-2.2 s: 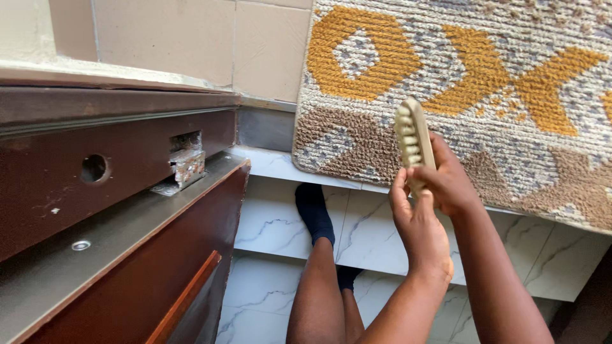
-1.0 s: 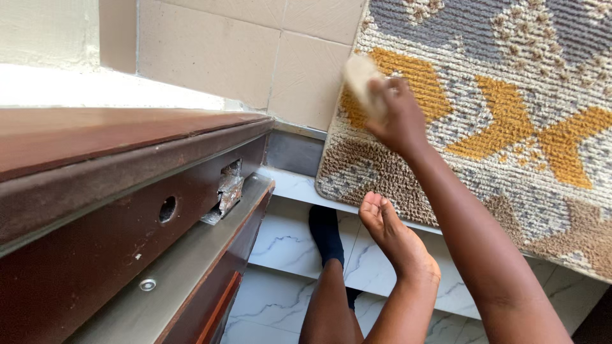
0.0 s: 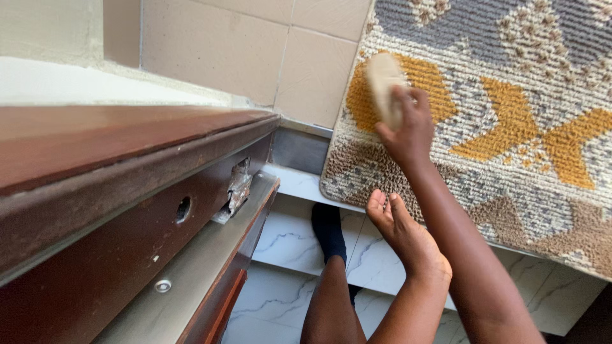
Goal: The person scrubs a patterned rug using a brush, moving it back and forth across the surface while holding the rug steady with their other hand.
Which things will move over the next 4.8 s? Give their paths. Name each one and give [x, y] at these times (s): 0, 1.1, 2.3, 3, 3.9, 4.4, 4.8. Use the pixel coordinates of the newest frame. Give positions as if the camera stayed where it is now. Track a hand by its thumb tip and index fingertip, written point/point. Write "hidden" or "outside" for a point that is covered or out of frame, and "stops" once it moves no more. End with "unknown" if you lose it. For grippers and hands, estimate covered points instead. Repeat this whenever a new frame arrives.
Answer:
wooden scrub brush: [389, 93] [388, 155] [395, 163] [398, 151] [339, 169] [432, 133] [374, 132]
left hand: [392, 199]/[383, 190] [410, 212]/[415, 203] [435, 223]/[440, 216] [436, 226]/[443, 219] [454, 230]/[464, 228] stops
right hand: [375, 133]/[379, 101] [359, 175]/[390, 149] [373, 182]/[412, 161] [377, 170]/[413, 151] [339, 195]/[353, 157] [404, 149]/[440, 128] [364, 161]/[380, 130]

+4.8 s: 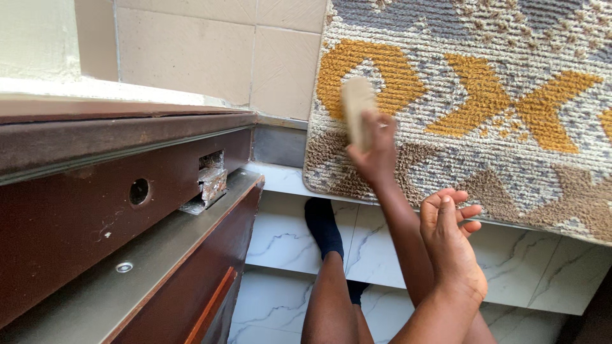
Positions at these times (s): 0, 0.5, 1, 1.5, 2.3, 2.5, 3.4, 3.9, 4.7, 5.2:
wooden scrub brush: [361, 115] [332, 121] [378, 71] [397, 34] outside outside [360, 43] [334, 100] [425, 142] [431, 195]
left hand: [444, 199]/[455, 195] [442, 193]/[452, 186] [419, 185]/[413, 178] [410, 183]/[412, 179] [411, 176]/[412, 171] [412, 177]/[413, 173] [399, 168]/[390, 165] [407, 168]/[397, 163] [429, 193]/[414, 182] [438, 204]/[412, 187]
right hand: [354, 145]/[366, 112] [337, 154]/[338, 115] [376, 92]/[382, 69] [384, 64]/[397, 38] [406, 22]/outside [367, 29]/outside [362, 63]/[360, 36] [348, 128]/[336, 99] [411, 168]/[436, 140] [461, 234]/[458, 199]

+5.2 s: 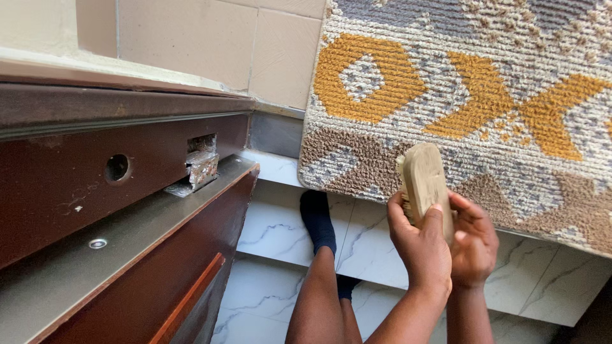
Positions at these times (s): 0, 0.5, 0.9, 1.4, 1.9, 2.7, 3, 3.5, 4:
wooden scrub brush: [427, 196] [446, 210] [461, 219] [471, 220] [481, 227] [490, 234] [491, 235] [494, 237] [498, 234]
patterned grey, yellow and brown rug: [529, 90] [529, 90] [529, 90] [529, 90] [529, 90] [529, 90] [529, 90] [525, 86] [516, 90]
left hand: [432, 206]/[407, 187] [449, 214]/[427, 198] [463, 219]/[443, 203] [470, 220]/[452, 205] [479, 226]/[461, 209] [489, 231]/[472, 214] [490, 232]/[472, 215] stops
right hand: [457, 236]/[454, 201] [469, 209]/[473, 184] [464, 209]/[475, 186] [462, 213]/[475, 185] [467, 221]/[475, 198] [487, 211]/[463, 204] [486, 225]/[463, 212] [499, 202]/[474, 196] [499, 216]/[475, 203]

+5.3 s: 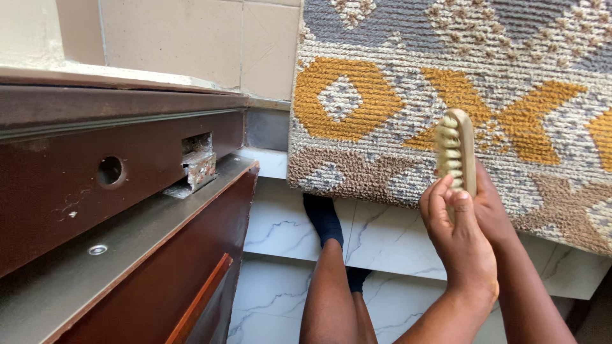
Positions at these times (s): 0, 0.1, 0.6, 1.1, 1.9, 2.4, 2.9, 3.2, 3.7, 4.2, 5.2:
wooden scrub brush: [457, 156] [451, 150] [434, 62] outside [339, 4] outside [304, 10] [414, 14] [389, 58] [363, 79] [430, 94]
left hand: [459, 192]/[456, 176] [461, 192]/[452, 176] [433, 183]/[422, 168] [421, 179]/[414, 166] [434, 171]/[427, 161] [424, 170]/[417, 161] [428, 172]/[418, 165] [407, 163]/[391, 156] [397, 160]/[382, 154] [423, 152]/[409, 143] [357, 117]/[302, 61]
right hand: [447, 190]/[454, 155] [443, 174]/[452, 140] [428, 77]/[439, 45] [397, 19]/outside [344, 45]/outside [333, 35]/outside [322, 50]/outside [394, 48]/[427, 8] [365, 90]/[389, 53] [381, 134]/[360, 107] [414, 121]/[441, 89]

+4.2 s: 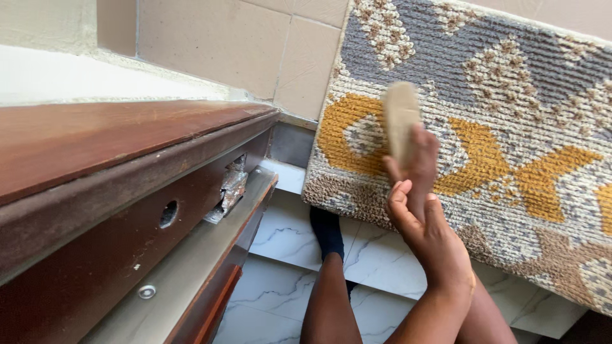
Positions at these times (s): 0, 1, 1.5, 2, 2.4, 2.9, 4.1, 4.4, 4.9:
wooden scrub brush: [403, 129] [459, 145] [447, 125] [468, 50] [479, 37] [468, 50] [421, 24] [407, 83] [519, 70]
left hand: [452, 214]/[438, 200] [386, 155]/[341, 93] [387, 160]/[342, 94] [387, 162]/[341, 96] [387, 163]/[341, 97] [384, 163]/[339, 98] [379, 161]/[335, 96] [379, 159]/[334, 96] [374, 161]/[329, 97]
right hand: [410, 182]/[396, 157] [440, 167]/[472, 144] [435, 148]/[456, 124] [454, 86]/[458, 63] [477, 64]/[480, 45] [464, 82]/[473, 61] [420, 58]/[428, 33] [415, 103]/[421, 83] [501, 101]/[516, 79]

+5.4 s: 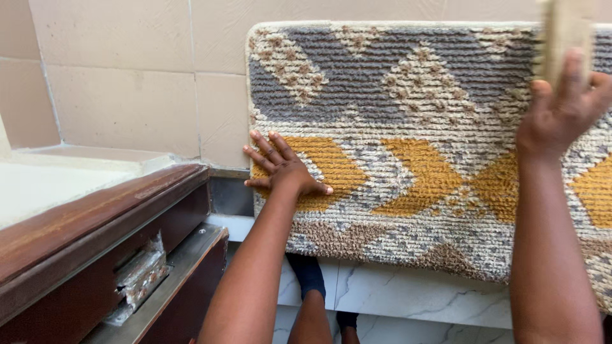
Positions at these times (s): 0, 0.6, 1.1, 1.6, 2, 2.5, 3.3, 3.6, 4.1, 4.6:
wooden scrub brush: [566, 43] [544, 119] [543, 119] [543, 117] [546, 116] [541, 120] [543, 122] [535, 123] [468, 110] [499, 101]
left hand: [333, 189]/[270, 133] [323, 181]/[261, 123] [319, 178]/[261, 119] [321, 179]/[261, 122] [383, 135]/[332, 122] [416, 136]/[376, 120] [413, 134]/[377, 115] stops
right hand: [528, 85]/[557, 61] [515, 153]/[567, 130] [512, 146]/[569, 130] [516, 144]/[570, 129] [518, 147]/[569, 129] [514, 148]/[569, 130] [515, 147]/[571, 130] [513, 151]/[562, 133] [466, 140]/[480, 111] [501, 127]/[522, 98]

